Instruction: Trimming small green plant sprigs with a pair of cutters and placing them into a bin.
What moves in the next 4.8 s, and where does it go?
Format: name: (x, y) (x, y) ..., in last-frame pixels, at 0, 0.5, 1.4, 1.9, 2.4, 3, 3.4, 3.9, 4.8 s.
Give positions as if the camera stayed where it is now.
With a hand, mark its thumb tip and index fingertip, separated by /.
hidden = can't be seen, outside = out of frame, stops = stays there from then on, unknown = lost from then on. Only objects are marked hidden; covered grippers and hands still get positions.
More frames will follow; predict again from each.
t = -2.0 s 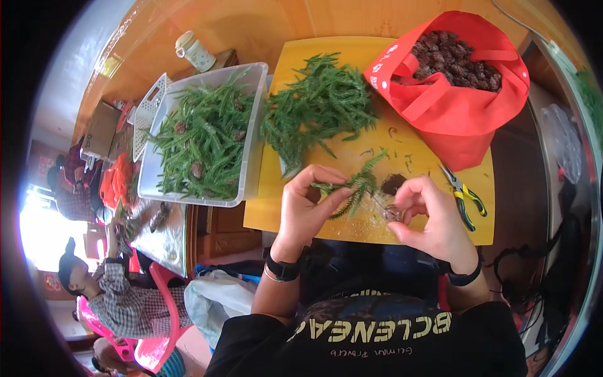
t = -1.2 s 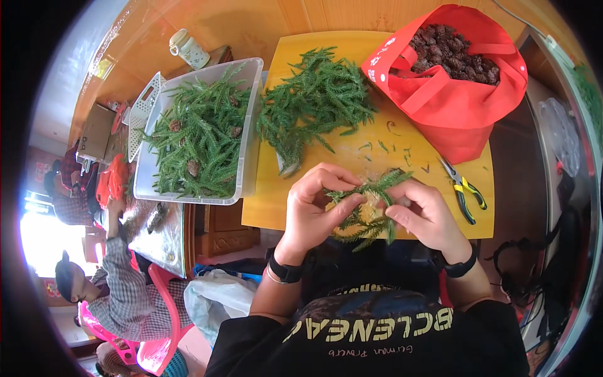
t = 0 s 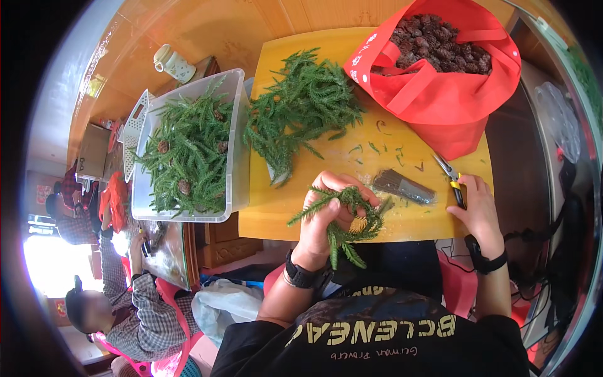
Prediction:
green conifer sprig: (351, 212) (348, 211) (362, 222) (359, 226) (365, 226) (365, 217) (363, 213) (358, 217) (355, 219)
yellow and black pliers: (455, 181) (460, 186) (404, 193) (405, 198) (401, 198) (401, 192) (384, 184) (387, 186) (429, 166)
left hand: (336, 201)/(343, 190) (326, 184)/(341, 185) (356, 190)/(373, 191) (362, 195)/(372, 201) (364, 203)/(371, 202) (360, 188)/(380, 195) (343, 180)/(365, 182) (347, 188)/(366, 194) (346, 201)/(356, 203)
right hand: (456, 208)/(463, 184) (472, 207)/(478, 201) (426, 217)/(437, 207) (437, 213)/(437, 197) (423, 218)/(420, 195) (424, 204)/(423, 188) (404, 210)/(411, 196) (399, 212)/(408, 205) (442, 190)/(446, 177)

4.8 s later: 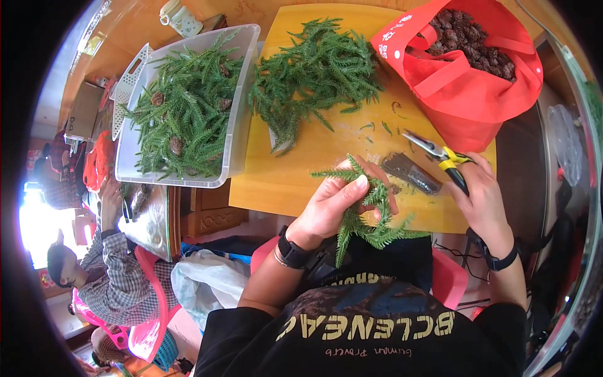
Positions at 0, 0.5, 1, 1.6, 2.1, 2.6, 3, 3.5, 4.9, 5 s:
green conifer sprig: (369, 200) (374, 201) (379, 187) (384, 173) (380, 197) (377, 200) (379, 202) (378, 199) (372, 184) (373, 186)
yellow and black pliers: (445, 156) (454, 167) stops
small brown pine cone: hidden hidden hidden (398, 166) hidden hidden hidden hidden (391, 201) (392, 199)
left hand: (364, 179)/(371, 183) (364, 196)/(384, 190) (382, 192)/(368, 183) (379, 205)/(387, 183) (377, 205)/(388, 171) (374, 200)/(372, 185) (376, 187)/(378, 179) (371, 180)/(368, 162) (361, 183)/(352, 172) (365, 188)/(357, 176)
right hand: (452, 183)/(458, 171) (464, 194)/(470, 184) (406, 218)/(406, 209) (396, 193)/(408, 178) (400, 199)/(403, 186) (399, 196)/(402, 185) (401, 196)/(402, 187) (401, 193)/(403, 186) (392, 210)/(391, 192) (391, 206)/(393, 189)

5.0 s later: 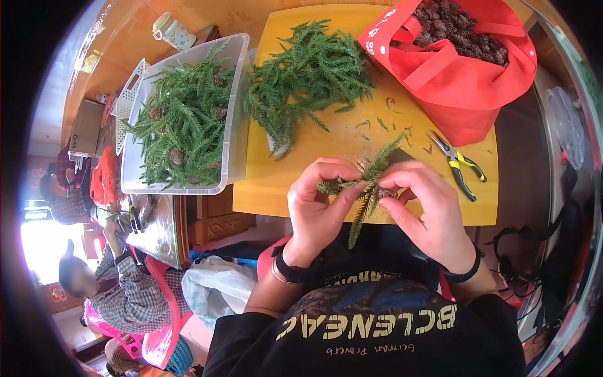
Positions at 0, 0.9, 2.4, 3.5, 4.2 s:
green conifer sprig: (367, 183) (360, 184) (363, 186) (385, 209) (389, 200)
left hand: (360, 185)/(350, 174) (362, 188)/(357, 179) (363, 194)/(353, 178) (379, 216)/(380, 209) (382, 215)/(382, 204)
right hand: (387, 202)/(387, 184) (383, 198)/(374, 168) (392, 181)/(384, 150) (388, 210)/(393, 192) (390, 200)/(406, 193)

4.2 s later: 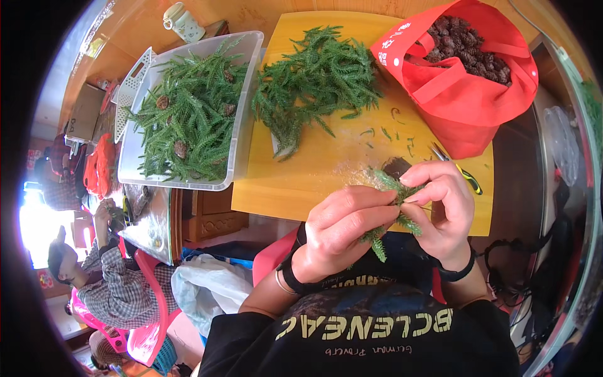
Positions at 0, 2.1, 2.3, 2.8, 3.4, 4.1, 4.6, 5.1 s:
green conifer sprig: (396, 205) (387, 225) (392, 223) (380, 221) (380, 230) (371, 235) (372, 228) (368, 207)
yellow and black pliers: (450, 164) (450, 164) (450, 164) (453, 171) (443, 219) (435, 216) (439, 213) (443, 204)
small brown pine cone: hidden hidden hidden (380, 220) (377, 232) (372, 237) (374, 228) (372, 216)
left hand: (387, 220)/(390, 209) (385, 230)/(393, 220) (386, 226)/(395, 218) (374, 226)/(367, 203) (369, 231)/(372, 205) (364, 234)/(369, 210) (371, 230)/(366, 204) (377, 211)/(377, 198)
right hand: (397, 206)/(413, 200) (415, 217)/(413, 205) (416, 224)/(416, 209) (456, 198)/(464, 180) (456, 239)/(471, 232) (450, 239)/(463, 227) (449, 235)/(467, 227) (456, 227)/(472, 225)

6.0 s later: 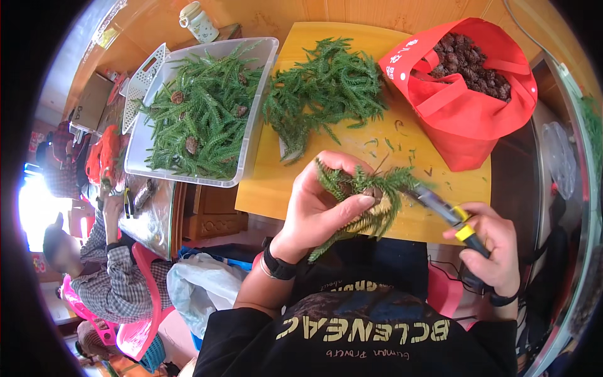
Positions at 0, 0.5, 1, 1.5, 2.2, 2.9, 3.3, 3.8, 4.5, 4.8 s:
green conifer sprig: (369, 193) (365, 213) (363, 216) (360, 217) (361, 222) (350, 205) (356, 229) (354, 230) (351, 205) (352, 231)
yellow and black pliers: (456, 220) (433, 208) (422, 214) (429, 209) (426, 206) (423, 207) (419, 209) (420, 209) (427, 200) (419, 205)
small brown pine cone: (371, 194) (362, 214) (360, 222) (360, 216) (359, 221) (353, 226) (349, 228) stops
left hand: (366, 203)/(356, 173) (353, 207)/(351, 168) (360, 212)/(356, 189) (366, 195)/(360, 186) (369, 202)/(362, 196) (358, 197)/(354, 186) (359, 212)/(360, 203) (359, 212)/(362, 201) (360, 193)/(355, 190) (362, 214)/(363, 205)
right hand: (465, 257)/(473, 246) (443, 239)/(456, 229) (431, 241)/(444, 235) (439, 238)/(459, 229) (437, 232)/(455, 225) (437, 242)/(459, 231) (434, 241)/(453, 227) (431, 236)/(445, 224) (437, 235)/(458, 224) (433, 236)/(448, 223)

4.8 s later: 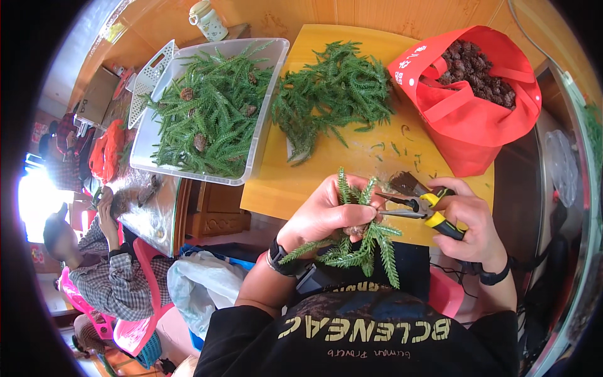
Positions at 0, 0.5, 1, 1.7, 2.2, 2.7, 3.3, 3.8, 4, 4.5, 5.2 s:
green conifer sprig: (360, 232) (359, 225) (359, 210) (359, 214) (360, 212) (358, 212) (360, 210) (356, 227) (362, 211) stops
left hand: (371, 216)/(371, 207) (372, 212)/(368, 209) (370, 199)/(367, 193) (372, 205)/(369, 198) (370, 200)/(367, 197) (374, 196)/(372, 195) (370, 198)/(369, 196) (375, 206)/(375, 205) (379, 195)/(376, 192) (374, 203)/(375, 199) (376, 202)/(376, 198)

